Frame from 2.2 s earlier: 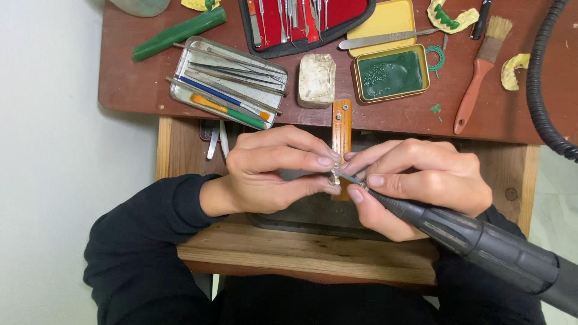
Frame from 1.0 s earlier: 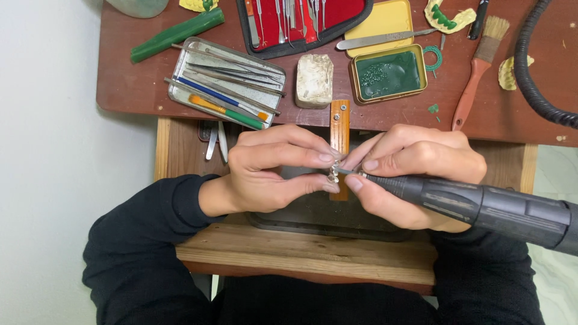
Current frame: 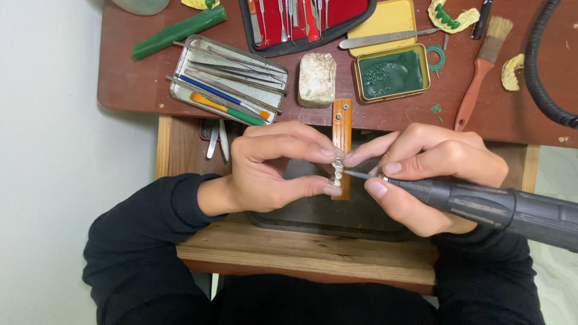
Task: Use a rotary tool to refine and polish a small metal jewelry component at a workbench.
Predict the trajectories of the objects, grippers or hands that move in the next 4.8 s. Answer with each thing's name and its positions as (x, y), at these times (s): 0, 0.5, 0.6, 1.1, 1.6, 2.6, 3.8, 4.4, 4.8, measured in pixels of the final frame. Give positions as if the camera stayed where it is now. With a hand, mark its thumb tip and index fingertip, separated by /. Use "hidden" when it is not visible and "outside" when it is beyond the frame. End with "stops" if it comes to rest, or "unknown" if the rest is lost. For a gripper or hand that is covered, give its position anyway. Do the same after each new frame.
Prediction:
dark gray rotary tool: (474, 204) (473, 192) (474, 196) (473, 221) (475, 235) (526, 153) (530, 155) (523, 157) (522, 157)
small silver jewelry piece: (337, 172) (337, 174) (337, 175) (337, 176) (337, 177) (339, 154) stops
left hand: (334, 191)/(327, 160) (332, 193)/(328, 161) (334, 192)/(329, 163) (334, 190)/(326, 169) (334, 190)/(325, 171) (334, 170)/(335, 142) (336, 160)/(341, 148) stops
right hand: (374, 186)/(400, 176) (370, 184)/(397, 173) (369, 185)/(395, 176) (354, 187)/(381, 189) (357, 190)/(381, 193) (412, 168)/(433, 152) (420, 170)/(434, 151) (417, 176)/(432, 153) (418, 180)/(434, 154)

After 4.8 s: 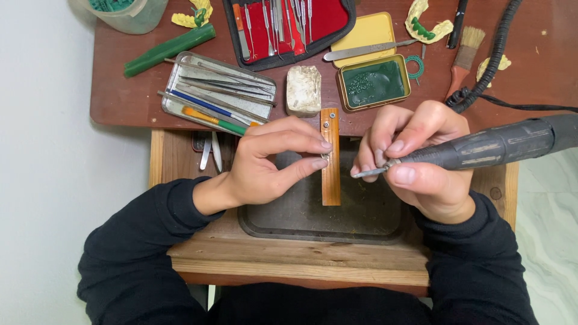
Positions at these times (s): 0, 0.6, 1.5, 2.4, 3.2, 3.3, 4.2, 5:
dark gray rotary tool: (480, 148) (486, 143) (474, 169) (448, 232) (444, 242) stops
small silver jewelry piece: (325, 156) (323, 156) (318, 159) (315, 178) (315, 182) stops
left hand: (321, 164)/(326, 151) (320, 163)/(322, 150) (312, 167)/(315, 145) (313, 187)/(309, 172) (313, 189)/(309, 175) (313, 190)/(309, 176) stops
right hand: (395, 174)/(407, 150) (435, 220)/(438, 178) (363, 181)/(378, 159) (338, 203)/(368, 193) (332, 199)/(361, 195) stops

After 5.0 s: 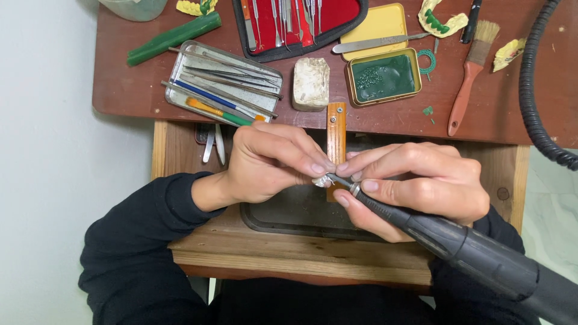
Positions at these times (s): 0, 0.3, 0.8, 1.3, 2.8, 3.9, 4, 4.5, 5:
dark gray rotary tool: (462, 248) (463, 245) (468, 218) (464, 233) (467, 216) (470, 210) stops
right hand: (339, 198)/(372, 196) (339, 198)/(372, 194) (363, 202)/(403, 190) (353, 198)/(388, 197) (347, 191)/(380, 189) (348, 189)/(381, 186) stops

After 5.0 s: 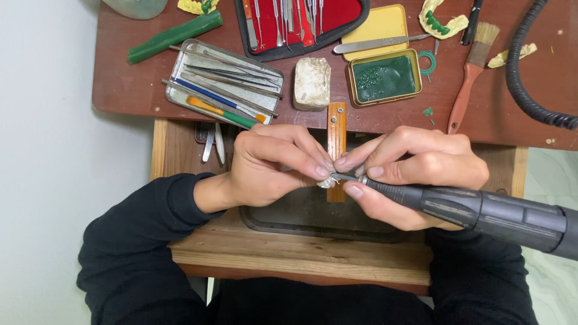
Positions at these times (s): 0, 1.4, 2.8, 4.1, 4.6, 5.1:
dark gray rotary tool: (470, 210) (468, 192) (465, 223) (458, 245) (454, 251) (458, 243)
small silver jewelry piece: (328, 181) (326, 179) stops
left hand: (325, 184)/(321, 178) (317, 179)/(331, 163) (323, 179)/(314, 163) (325, 180)/(320, 168) stops
right hand: (351, 188)/(385, 185) (358, 189)/(386, 180) (355, 192)/(394, 185) (339, 187)/(373, 188) (340, 188)/(370, 192) (336, 191)/(370, 187)

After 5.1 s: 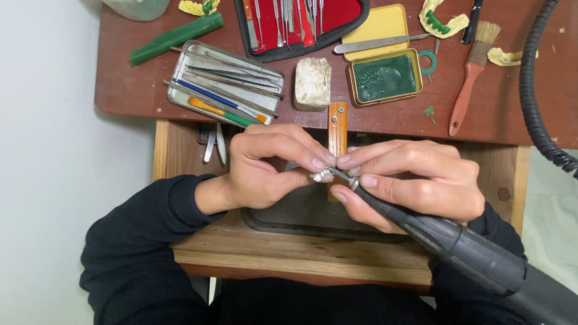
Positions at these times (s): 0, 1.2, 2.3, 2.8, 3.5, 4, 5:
right hand: (333, 192)/(367, 189) (333, 192)/(368, 193) (347, 200)/(381, 194) (338, 193)/(372, 193) (338, 192)/(370, 196) (339, 194)/(373, 190) (342, 197)/(376, 192)

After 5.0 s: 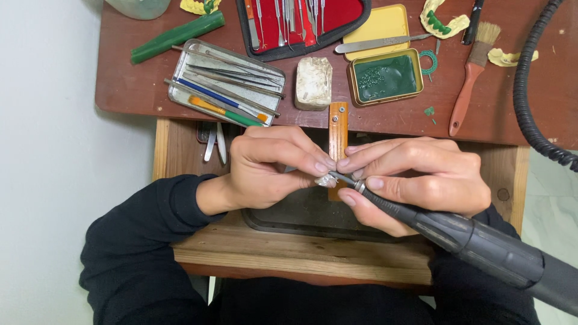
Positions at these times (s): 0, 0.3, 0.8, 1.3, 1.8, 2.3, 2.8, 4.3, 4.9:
dark gray rotary tool: (465, 237) (467, 237) (467, 239) (475, 210) (465, 201) (467, 201) (467, 203) (464, 205) (469, 197)
left hand: (326, 182)/(319, 172) (325, 184)/(321, 174) (324, 184)/(318, 174) (315, 176)/(325, 161) (318, 178)/(331, 163) (322, 177)/(330, 161) (323, 177)/(330, 162) (321, 173)/(329, 159) (320, 177)/(324, 162)
right hand: (343, 196)/(376, 191) (345, 196)/(376, 193) (342, 197)/(375, 192) (367, 199)/(403, 184) (358, 195)/(386, 179) (352, 193)/(384, 183) (353, 191)/(384, 183) (350, 191)/(379, 181) (365, 187)/(396, 179)

